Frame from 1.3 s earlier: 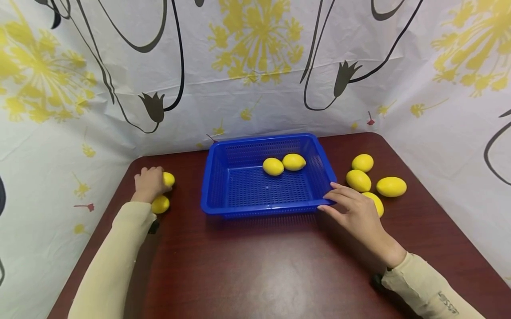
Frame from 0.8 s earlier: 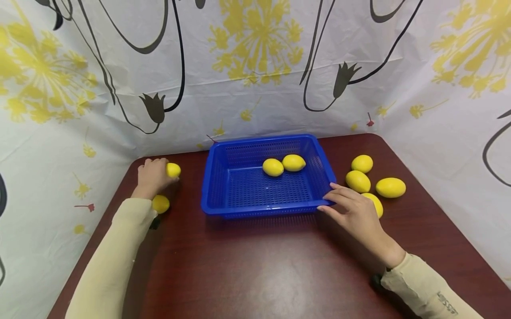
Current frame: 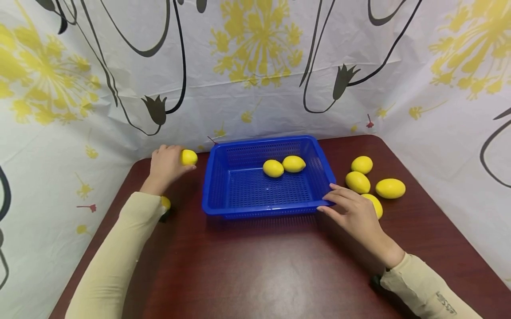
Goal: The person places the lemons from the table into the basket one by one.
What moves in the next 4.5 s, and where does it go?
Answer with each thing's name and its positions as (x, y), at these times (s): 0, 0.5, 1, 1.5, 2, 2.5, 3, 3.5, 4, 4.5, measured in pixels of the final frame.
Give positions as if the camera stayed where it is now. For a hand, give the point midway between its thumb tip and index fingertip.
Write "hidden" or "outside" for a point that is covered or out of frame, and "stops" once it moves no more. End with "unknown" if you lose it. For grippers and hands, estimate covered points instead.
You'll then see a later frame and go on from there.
yellow lemon: (188, 158) (195, 153) (202, 151) (214, 147) (227, 147) (235, 151) (243, 153) (248, 155) (249, 157) (253, 162)
left hand: (194, 159) (202, 155) (209, 152) (221, 148) (233, 148) (241, 154) (249, 156) (253, 159) (254, 162) (257, 165)

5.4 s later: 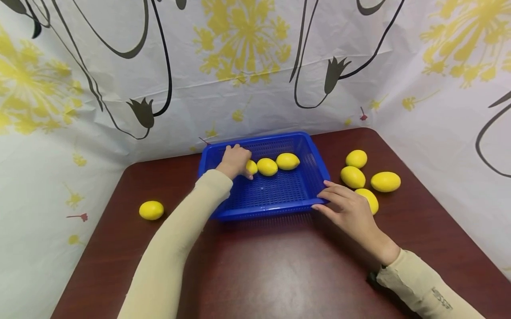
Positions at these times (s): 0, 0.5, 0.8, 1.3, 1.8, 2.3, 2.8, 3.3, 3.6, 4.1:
left hand: (255, 170) (255, 172) (255, 171) (254, 170) (255, 169) (253, 170) (252, 169) (250, 169) (247, 169) (237, 162)

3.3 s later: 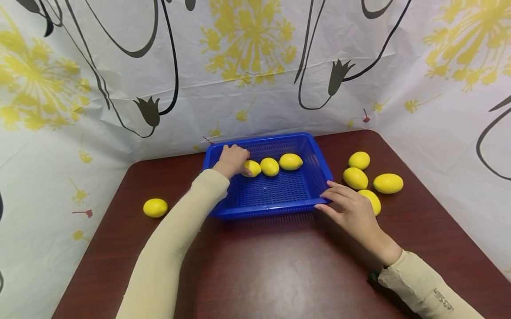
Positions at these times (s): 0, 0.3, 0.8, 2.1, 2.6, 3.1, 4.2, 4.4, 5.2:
left hand: (254, 169) (251, 168) (242, 161) (201, 157) (182, 173) (170, 192) (165, 206) stops

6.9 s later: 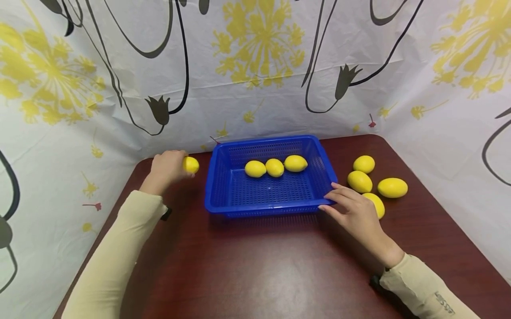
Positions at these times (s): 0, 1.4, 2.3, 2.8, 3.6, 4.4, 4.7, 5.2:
yellow lemon: (189, 166) (223, 151) (234, 154) (241, 162) (243, 167) (242, 172) stops
left hand: (193, 169) (229, 153) (240, 155) (246, 163) (249, 168) stops

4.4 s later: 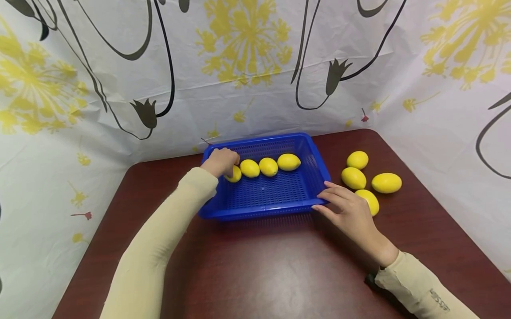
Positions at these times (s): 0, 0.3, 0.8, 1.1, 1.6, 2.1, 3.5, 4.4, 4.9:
left hand: (237, 171) (235, 173) (237, 172) (241, 165) (224, 168) (216, 183) (211, 216) stops
right hand: (321, 203) (321, 204) (321, 203) (321, 204) (321, 204) (321, 204) (322, 203) (322, 198) (342, 185)

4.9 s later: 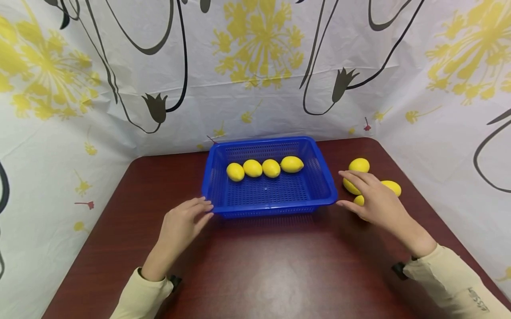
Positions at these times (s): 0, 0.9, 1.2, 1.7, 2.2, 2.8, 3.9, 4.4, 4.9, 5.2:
right hand: (345, 189) (352, 185) (353, 184) (355, 187) (358, 191) (363, 195) (364, 205) stops

